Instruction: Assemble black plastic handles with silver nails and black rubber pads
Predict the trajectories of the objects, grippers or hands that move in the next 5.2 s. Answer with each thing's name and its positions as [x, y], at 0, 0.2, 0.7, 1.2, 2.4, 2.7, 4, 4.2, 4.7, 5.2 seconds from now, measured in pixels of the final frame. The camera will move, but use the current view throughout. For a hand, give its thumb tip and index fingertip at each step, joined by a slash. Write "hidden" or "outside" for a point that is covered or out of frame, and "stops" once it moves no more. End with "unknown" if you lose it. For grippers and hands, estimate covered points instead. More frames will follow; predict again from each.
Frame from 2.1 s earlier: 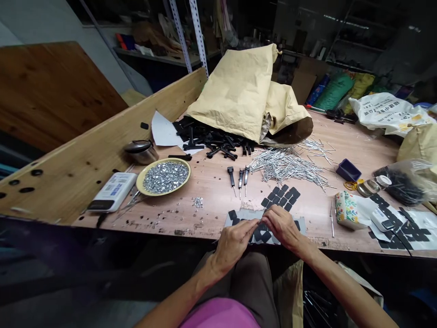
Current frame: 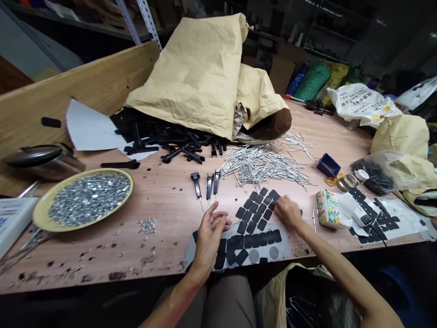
black plastic handle with silver nail: [216, 182] [216, 182] [216, 182] [216, 182] [161, 270] [140, 289] [183, 257] [183, 255] hidden hidden
left hand: [227, 213]/[218, 202] [228, 213]/[219, 202] [225, 219]/[218, 205] [218, 222]/[212, 209] [145, 248]/[157, 242] [122, 257]/[133, 261] [173, 245]/[194, 229] [173, 245]/[191, 229] [185, 252]/[192, 235] [191, 253]/[198, 240]
right hand: [271, 205]/[273, 214] [267, 214]/[267, 220] [271, 212]/[271, 219] [295, 240]/[294, 238] [171, 214]/[164, 213] [156, 211]/[158, 214] [188, 230]/[192, 223] [189, 240]/[170, 238] [193, 231]/[194, 227] [191, 236]/[197, 238]

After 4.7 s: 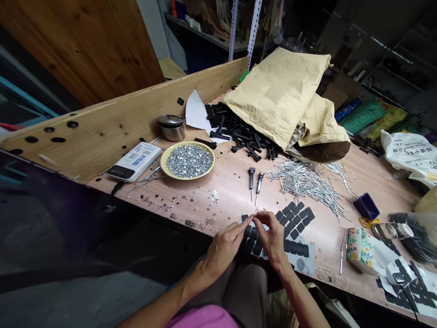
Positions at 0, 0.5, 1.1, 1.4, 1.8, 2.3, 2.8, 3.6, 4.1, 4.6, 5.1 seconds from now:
left hand: [245, 232]/[254, 222] [249, 235]/[256, 228] [253, 231]/[255, 233] [260, 234]/[256, 239] [262, 219]/[258, 223] [259, 216]/[253, 223] [257, 211]/[253, 214] [268, 217]/[268, 215] [269, 223]/[267, 219] [267, 233]/[272, 230] [268, 236]/[275, 233]
right hand: [255, 219]/[254, 216] [256, 222]/[254, 225] [259, 225]/[256, 229] [264, 229]/[262, 233] [264, 213]/[261, 216] [272, 187]/[268, 187] [271, 184]/[264, 183] [272, 210]/[279, 210] [271, 222]/[267, 222] [275, 230]/[268, 229] [280, 235]/[271, 233]

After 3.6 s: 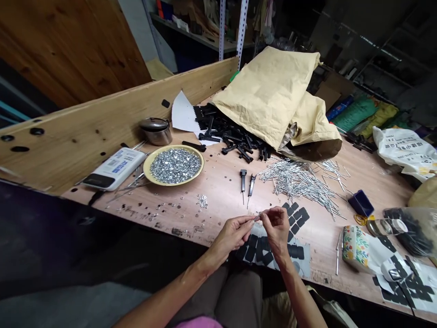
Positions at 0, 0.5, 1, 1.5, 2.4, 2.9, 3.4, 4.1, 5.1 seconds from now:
left hand: [258, 221]/[260, 219] [259, 227]/[259, 222] [258, 238]/[263, 234] [258, 241]/[266, 238] [265, 245]/[273, 245] [264, 244]/[270, 242] [270, 242]/[277, 240] [271, 243]/[279, 238] [271, 255]/[278, 257]
right hand: [262, 214]/[271, 213] [262, 226]/[258, 226] [265, 235]/[258, 234] [270, 240]/[262, 238] [277, 242]/[270, 242] [274, 242]/[267, 243] [278, 234]/[272, 233] [280, 236]/[272, 233] [279, 256]/[274, 254]

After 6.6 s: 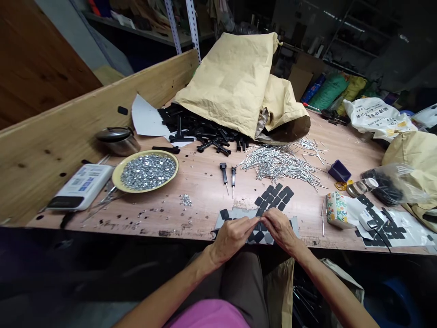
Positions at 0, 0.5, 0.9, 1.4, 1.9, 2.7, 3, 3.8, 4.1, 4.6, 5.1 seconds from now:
black plastic handle with silver nail: [234, 176] [234, 176] [234, 176] [234, 176] [234, 176] [234, 176] [234, 176] [234, 176] [234, 174] [187, 242] [170, 248]
left hand: [255, 225]/[261, 222] [256, 219]/[264, 217] [259, 221]/[265, 220] [261, 210]/[264, 211] [259, 212]/[254, 204] [261, 203]/[252, 195] [262, 206]/[252, 197] [228, 203]/[225, 196] [215, 194]/[225, 203] [200, 211]/[203, 211] [181, 212]/[189, 212]
right hand: [262, 219]/[261, 225] [268, 213]/[262, 207] [264, 211]/[267, 220] [259, 217]/[254, 223] [297, 202]/[294, 209] [285, 212]/[285, 218] [289, 210]/[289, 216] [234, 184]/[236, 190] [238, 184]/[239, 187] [206, 202]/[197, 202] [196, 197]/[194, 201]

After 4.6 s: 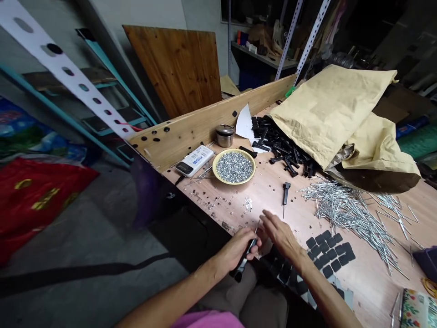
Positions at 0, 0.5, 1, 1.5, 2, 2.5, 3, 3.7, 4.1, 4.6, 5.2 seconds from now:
black plastic handle with silver nail: [244, 260] [231, 257] [251, 245] hidden hidden hidden hidden hidden hidden hidden hidden
left hand: [263, 234]/[261, 232] [250, 227]/[250, 226] [267, 235]/[268, 231] [273, 239]/[275, 235] [277, 242]/[277, 231] [283, 251]/[283, 239] [288, 263]/[287, 257] [295, 269]/[294, 270] [298, 271]/[301, 271] [307, 283]/[308, 282] [325, 299]/[315, 294]
right hand: [267, 224]/[258, 219] [255, 210]/[252, 213] [273, 224]/[280, 221] [277, 231]/[284, 227] [280, 243]/[274, 234] [291, 242]/[284, 236] [297, 261]/[286, 254] [307, 274]/[297, 268] [311, 276]/[302, 272] [321, 288]/[311, 285] [332, 305]/[323, 297]

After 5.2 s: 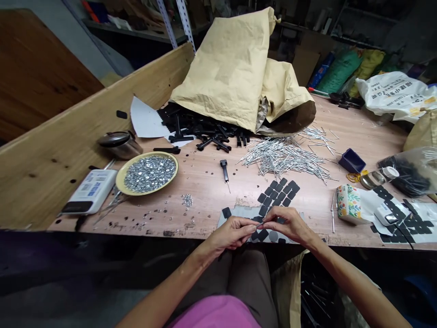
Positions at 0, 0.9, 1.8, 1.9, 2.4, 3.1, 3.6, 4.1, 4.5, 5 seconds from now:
black plastic handle with silver nail: [225, 171] [225, 171] [225, 171] [225, 171] [225, 171] [225, 171] [225, 171] [225, 171] [223, 226] [228, 202]
left hand: [259, 227]/[264, 228] [257, 226]/[267, 220] [264, 215]/[266, 216] [265, 212]/[264, 210] [257, 212]/[252, 201] [254, 205]/[245, 193] [241, 189]/[234, 179] [226, 185]/[229, 187] [237, 212]/[233, 220] [223, 189]/[232, 193]
right hand: [262, 228]/[263, 226] [267, 218]/[267, 223] [271, 211]/[269, 221] [265, 216]/[259, 222] [305, 197]/[301, 201] [299, 199]/[296, 205] [300, 193]/[301, 201] [327, 241]/[324, 235] [237, 204]/[227, 200] [234, 194]/[238, 203]

